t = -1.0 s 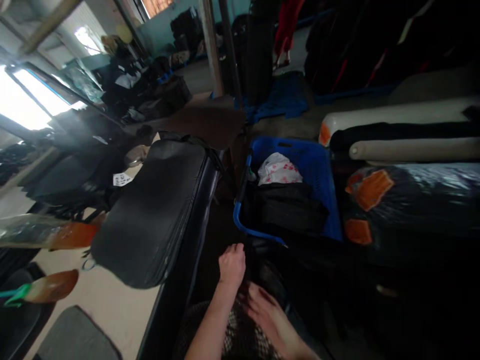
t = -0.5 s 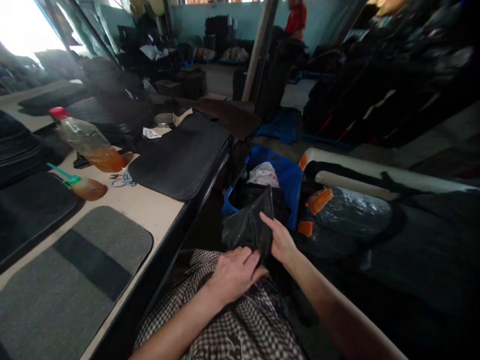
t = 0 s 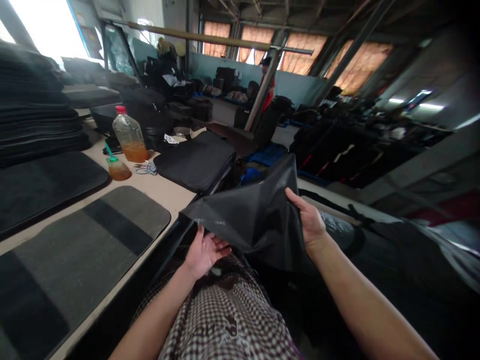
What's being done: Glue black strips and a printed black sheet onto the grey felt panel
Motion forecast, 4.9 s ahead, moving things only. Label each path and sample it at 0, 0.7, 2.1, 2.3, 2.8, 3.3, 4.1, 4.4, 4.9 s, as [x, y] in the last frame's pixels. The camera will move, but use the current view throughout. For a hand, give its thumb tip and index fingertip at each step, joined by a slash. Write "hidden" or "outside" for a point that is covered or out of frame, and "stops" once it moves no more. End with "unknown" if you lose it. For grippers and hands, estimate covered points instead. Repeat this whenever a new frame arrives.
printed black fabric sheet: [251, 218] [257, 237] [169, 229] [173, 228] [167, 206] [65, 252] [83, 255] stops
left hand: [204, 224]/[223, 231] [139, 218]/[177, 213] [80, 243]/[79, 228] [86, 244]/[82, 228] outside outside outside outside outside
right hand: [282, 192]/[269, 198] [324, 227]/[310, 209] [212, 191]/[209, 181] [218, 189]/[215, 179] [220, 170]/[226, 139] [135, 191]/[132, 187] [142, 212]/[137, 205] [141, 213]/[137, 206] [141, 215]/[136, 208]

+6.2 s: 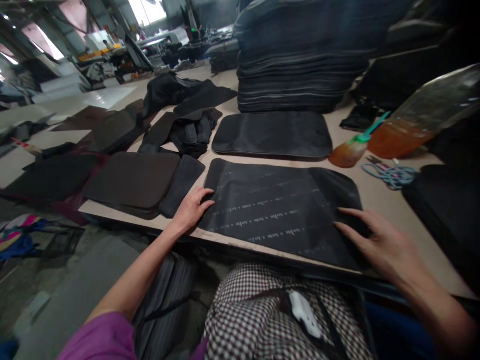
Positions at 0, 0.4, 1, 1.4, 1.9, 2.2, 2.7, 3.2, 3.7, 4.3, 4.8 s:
left hand: [213, 201]/[214, 192] [211, 201]/[213, 192] [230, 202]/[231, 186] [253, 220]/[264, 194] [252, 224]/[266, 202] unknown
right hand: [339, 225]/[339, 212] [347, 226]/[340, 210] [351, 229]/[334, 216] [361, 200]/[352, 189] [365, 187]/[362, 191] [358, 179]/[357, 187] [352, 182]/[353, 184] [349, 179]/[351, 184] [347, 178]/[352, 181] [314, 212]/[319, 192] [312, 211]/[316, 191]

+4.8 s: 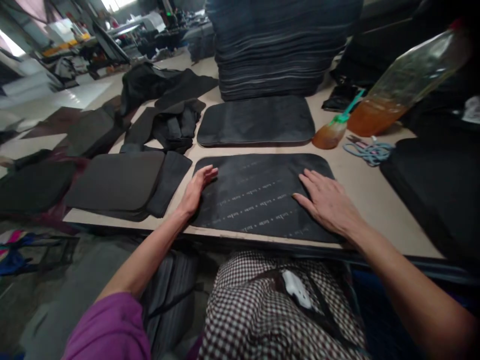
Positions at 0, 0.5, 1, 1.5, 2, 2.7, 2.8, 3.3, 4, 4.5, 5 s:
left hand: [198, 173]/[212, 166] [259, 246]/[252, 206] [224, 206]/[212, 181] [212, 166]/[212, 155] [209, 160]/[209, 157] [206, 161]/[206, 158] [206, 161]/[206, 159] [205, 158]/[204, 159] [206, 157]/[204, 159] [205, 158]/[206, 152] [205, 158]/[205, 156]

